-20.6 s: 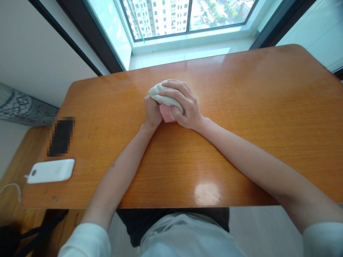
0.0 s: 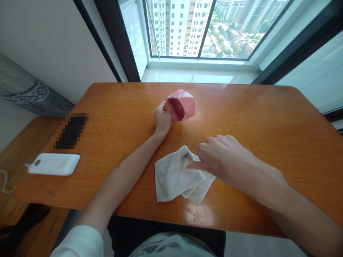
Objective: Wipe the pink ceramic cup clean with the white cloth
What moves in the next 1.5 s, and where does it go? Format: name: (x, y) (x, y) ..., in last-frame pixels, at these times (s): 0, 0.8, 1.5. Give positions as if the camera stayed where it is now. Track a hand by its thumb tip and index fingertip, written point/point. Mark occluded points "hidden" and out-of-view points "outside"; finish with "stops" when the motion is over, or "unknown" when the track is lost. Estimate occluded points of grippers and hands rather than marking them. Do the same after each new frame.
pink faceted ceramic cup: (181, 106) (181, 106) (187, 118)
white cloth: (182, 175) (193, 172) (193, 171)
left hand: (172, 102)/(170, 110) (173, 102)/(170, 111) (177, 114)/(180, 108)
right hand: (186, 166)/(203, 164) (210, 162)/(211, 165) (179, 131)/(195, 101)

